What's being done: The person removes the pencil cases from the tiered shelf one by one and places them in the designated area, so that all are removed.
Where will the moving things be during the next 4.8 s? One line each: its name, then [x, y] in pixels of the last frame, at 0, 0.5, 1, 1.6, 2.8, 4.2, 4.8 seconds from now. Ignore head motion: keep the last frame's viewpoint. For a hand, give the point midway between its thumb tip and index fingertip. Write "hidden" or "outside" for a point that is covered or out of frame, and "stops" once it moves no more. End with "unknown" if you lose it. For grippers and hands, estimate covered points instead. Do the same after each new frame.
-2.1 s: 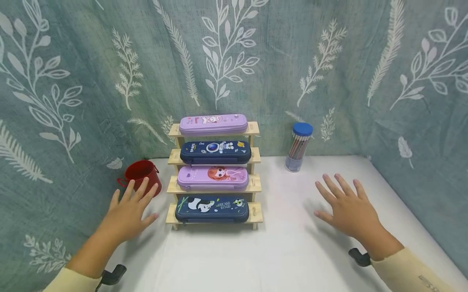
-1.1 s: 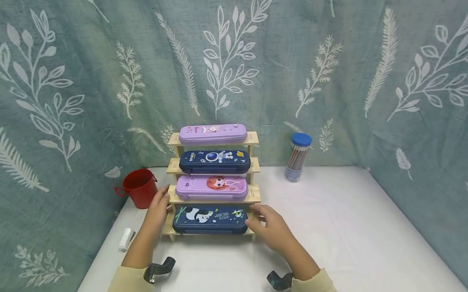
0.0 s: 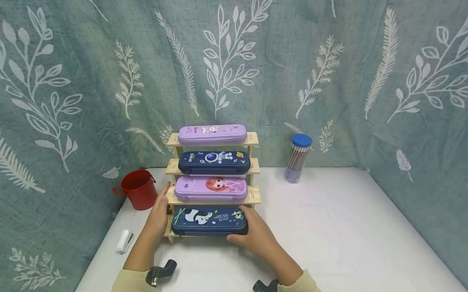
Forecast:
navy panda pencil case: [209, 221] [212, 221] [221, 224] [251, 224] [300, 212] [295, 191] [295, 190]
right hand: [238, 217] [240, 217] [250, 217] [277, 218] [322, 209] [315, 188] [317, 187]

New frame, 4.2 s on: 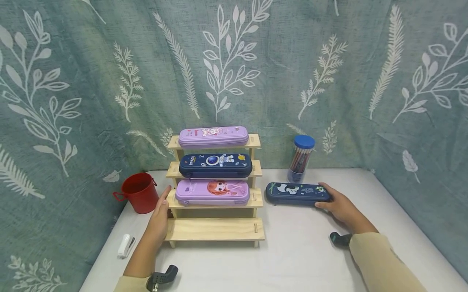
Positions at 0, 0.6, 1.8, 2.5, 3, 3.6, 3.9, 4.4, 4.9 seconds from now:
right hand: [318, 190] [321, 189] [297, 184] [251, 187] [241, 188] [234, 188] stops

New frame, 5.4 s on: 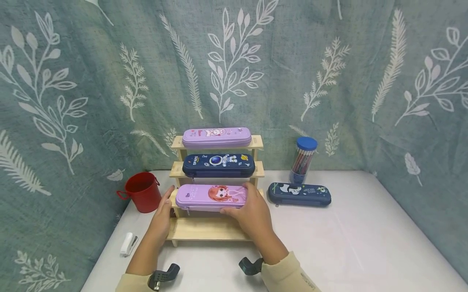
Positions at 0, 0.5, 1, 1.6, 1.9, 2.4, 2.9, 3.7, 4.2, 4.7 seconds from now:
pink-purple cartoon girl pencil case: [213, 197] [217, 198] [226, 199] [243, 196] [253, 195] [272, 192] [287, 191] [305, 205] [304, 211] [305, 212]
right hand: [238, 195] [243, 195] [252, 196] [268, 193] [277, 192] [294, 189] [309, 189] [325, 202] [324, 209] [324, 210]

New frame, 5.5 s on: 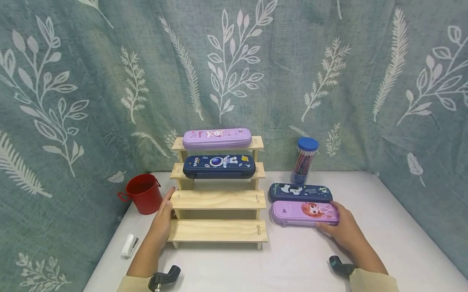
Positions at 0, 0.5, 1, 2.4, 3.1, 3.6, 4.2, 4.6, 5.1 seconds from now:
navy astronaut pencil case: [219, 166] [219, 166] [219, 166] [219, 166] [219, 166] [219, 167] [221, 173] [224, 178] [228, 184]
right hand: [326, 210] [315, 195] [272, 197] [241, 164] [238, 162] [239, 164] [243, 169] [247, 174] [253, 180]

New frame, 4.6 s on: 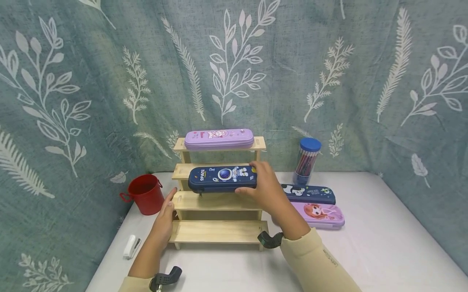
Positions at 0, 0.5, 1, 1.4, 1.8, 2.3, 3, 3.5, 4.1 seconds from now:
navy astronaut pencil case: [225, 178] [230, 185] [242, 194] [250, 199] [259, 202] [272, 206] [296, 207] [312, 213] [312, 229]
right hand: [248, 175] [255, 181] [266, 191] [272, 197] [281, 201] [293, 205] [316, 206] [331, 212] [331, 227]

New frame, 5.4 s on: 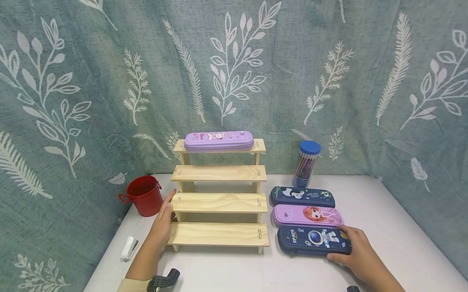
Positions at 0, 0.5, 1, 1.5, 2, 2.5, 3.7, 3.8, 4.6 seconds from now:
navy astronaut pencil case: [315, 241] [311, 242] [291, 237] stops
right hand: [333, 236] [333, 237] [328, 223] [293, 195] [266, 157] [253, 141] [238, 140] [239, 140] [241, 147]

